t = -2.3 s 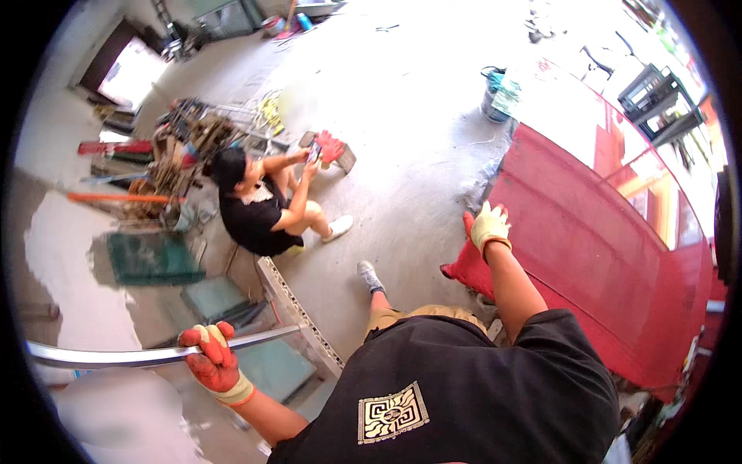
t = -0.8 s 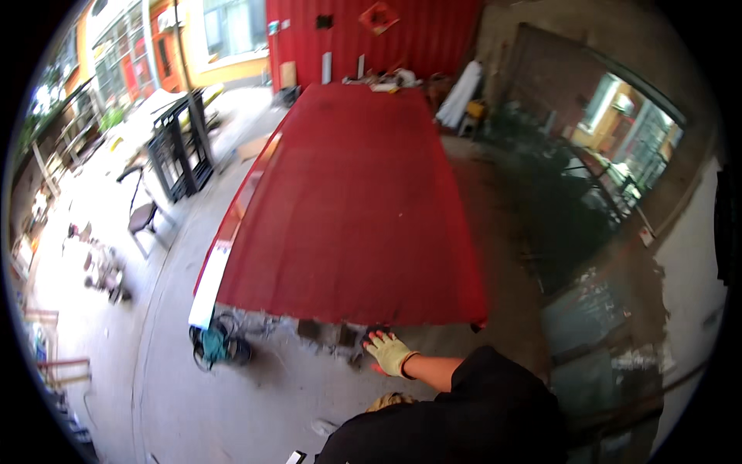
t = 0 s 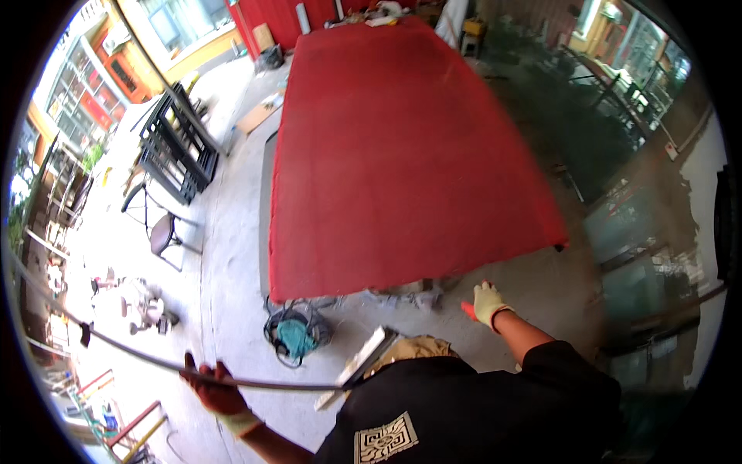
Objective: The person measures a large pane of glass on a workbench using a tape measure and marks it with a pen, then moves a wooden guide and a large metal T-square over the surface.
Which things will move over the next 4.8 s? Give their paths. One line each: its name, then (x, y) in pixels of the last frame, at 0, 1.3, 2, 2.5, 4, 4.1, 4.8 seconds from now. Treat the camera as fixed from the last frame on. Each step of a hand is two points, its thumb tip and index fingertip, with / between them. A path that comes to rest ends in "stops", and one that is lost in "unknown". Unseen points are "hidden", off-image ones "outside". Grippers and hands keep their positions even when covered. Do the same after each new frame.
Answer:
metal T-square glass cutter: (185, 371) (314, 275) (310, 274) (314, 272) (316, 218) (317, 214) (461, 197)
left hand: (208, 370)/(188, 356) (303, 220)/(318, 222) (295, 216)/(309, 217) (300, 213)/(314, 213) (318, 226)/(325, 229) (318, 227)/(324, 229) (465, 206)/(466, 205)
right hand: (466, 308)/(479, 289) (353, 352)/(343, 357) (338, 350)/(332, 352) (342, 348)/(336, 350) (350, 346)/(343, 352) (352, 346)/(342, 352) (492, 315)/(481, 315)

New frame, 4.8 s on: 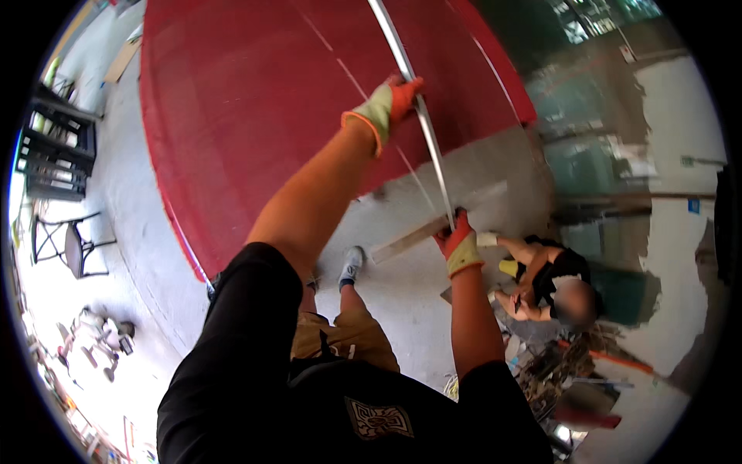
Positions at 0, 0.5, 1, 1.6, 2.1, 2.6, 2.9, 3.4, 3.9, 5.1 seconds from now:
metal T-square glass cutter: (406, 70) (342, 90) (143, 191) (119, 214) (125, 223) (114, 231) (120, 226) (121, 218) (142, 194) (517, 54)
left hand: (421, 82)/(418, 80) (330, 101)/(334, 101) (215, 166)/(224, 169) (194, 183)/(205, 183) (193, 200)/(207, 200) (182, 202)/(200, 200) (188, 197)/(204, 199) (203, 192)/(212, 196) (215, 183)/(223, 189) (457, 71)/(457, 84)
right hand: (464, 209)/(449, 210) (399, 240)/(383, 250) (303, 293)/(297, 304) (281, 308)/(275, 313) (276, 312)/(272, 316) (269, 309)/(267, 322) (273, 309)/(269, 318) (264, 311)/(259, 319) (291, 300)/(283, 311) (510, 176)/(498, 180)

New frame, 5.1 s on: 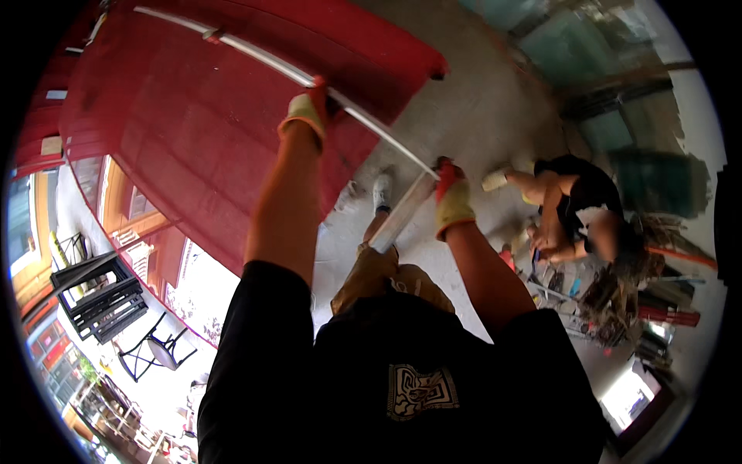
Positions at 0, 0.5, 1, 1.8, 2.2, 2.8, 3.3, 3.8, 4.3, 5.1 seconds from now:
metal T-square glass cutter: (296, 73) (344, 29) outside outside hidden outside outside stops
left hand: (317, 78)/(332, 87) (369, 48)/(366, 62) outside/(445, 11) (561, 27)/(562, 27) (547, 12)/(541, 5) (498, 73)/(487, 80) (522, 108)/(508, 113) (518, 109)/(503, 109) (551, 80)/(525, 68) (519, 102)/(489, 66)
right hand: (445, 162)/(435, 170) (482, 122)/(475, 125) (517, 114)/(506, 113) unknown

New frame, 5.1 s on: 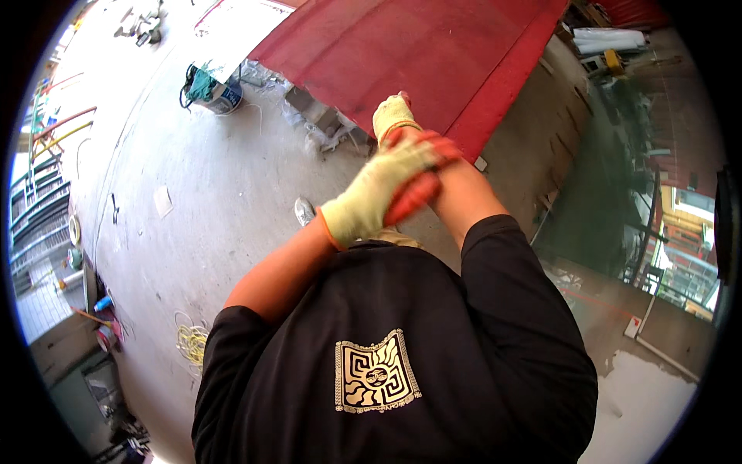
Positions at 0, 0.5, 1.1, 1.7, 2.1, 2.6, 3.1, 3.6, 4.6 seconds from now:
large clear glass pane: (359, 64) (359, 64) (359, 64) (339, 58) (330, 60) (292, 101) (245, 153) (265, 159) (359, 102)
left hand: (432, 183)/(454, 155) (369, 182)/(403, 143) (208, 118)/(217, 127) (210, 70)/(223, 73) (204, 61)/(220, 62) (174, 121)/(190, 121) (155, 168)/(169, 168) (167, 170)/(168, 182) (226, 122)/(228, 132)
right hand: (382, 122)/(385, 119) (347, 122)/(351, 118) (328, 196)/(321, 200) (373, 180)/(365, 167) (372, 172)/(368, 165) (329, 243)/(328, 229) (295, 293)/(297, 277) (299, 287)/(292, 280) (417, 213)/(396, 217)

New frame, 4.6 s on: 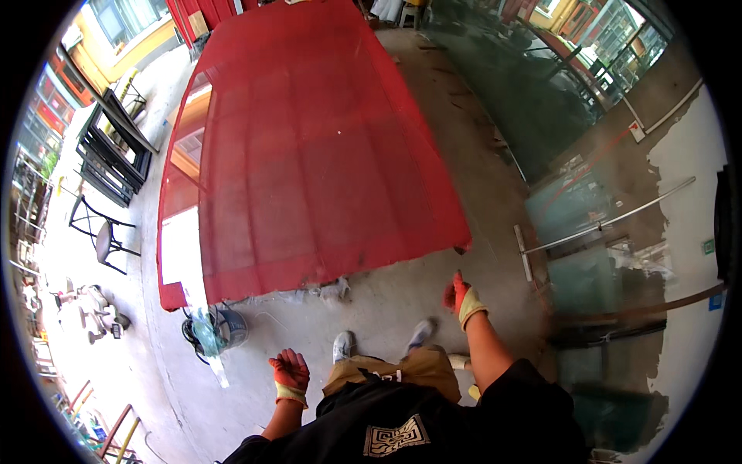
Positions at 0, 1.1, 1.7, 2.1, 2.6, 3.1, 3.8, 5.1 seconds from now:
large clear glass pane: (342, 249) (366, 194) (378, 175) (373, 176) (360, 162) (363, 163) (362, 145) (315, 96)
left hand: (270, 355)/(281, 360) (425, 296)/(438, 283) (467, 221)/(467, 213) (457, 200)/(458, 194) (446, 218)/(440, 218) (449, 221)/(451, 207) (453, 229)/(456, 213) (374, 34)/(365, 41)
right hand: (459, 270)/(449, 288) (451, 127)/(460, 140) (420, 95)/(432, 103) (411, 86)/(423, 95) (401, 96)/(413, 100) (406, 97)/(419, 98) (402, 105)/(415, 108) (472, 68)/(475, 75)

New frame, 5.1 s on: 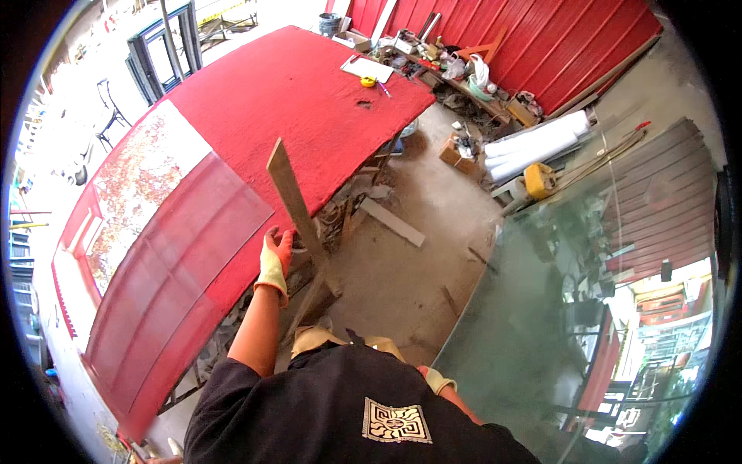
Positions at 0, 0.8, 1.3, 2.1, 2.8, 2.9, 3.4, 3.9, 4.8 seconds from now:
braced wooden square guide: (307, 232) (285, 240) (293, 245) (328, 259) (380, 225) (384, 214) (393, 207) (399, 200) (271, 235)
left hand: (288, 232)/(276, 227) (270, 232)/(267, 228) (276, 240)/(282, 238) (309, 261)/(313, 261) (355, 240)/(362, 232) (353, 228)/(361, 224) (386, 212)/(368, 184) (416, 213)/(356, 182) (282, 384)/(277, 375)
right hand: (410, 371)/(410, 374) (456, 262)/(460, 270) (435, 212)/(437, 217) (417, 174)/(419, 181) (412, 182)/(398, 172) (414, 185)/(395, 173) (409, 203)/(399, 204) (407, 199)/(398, 196) (310, 224)/(320, 234)

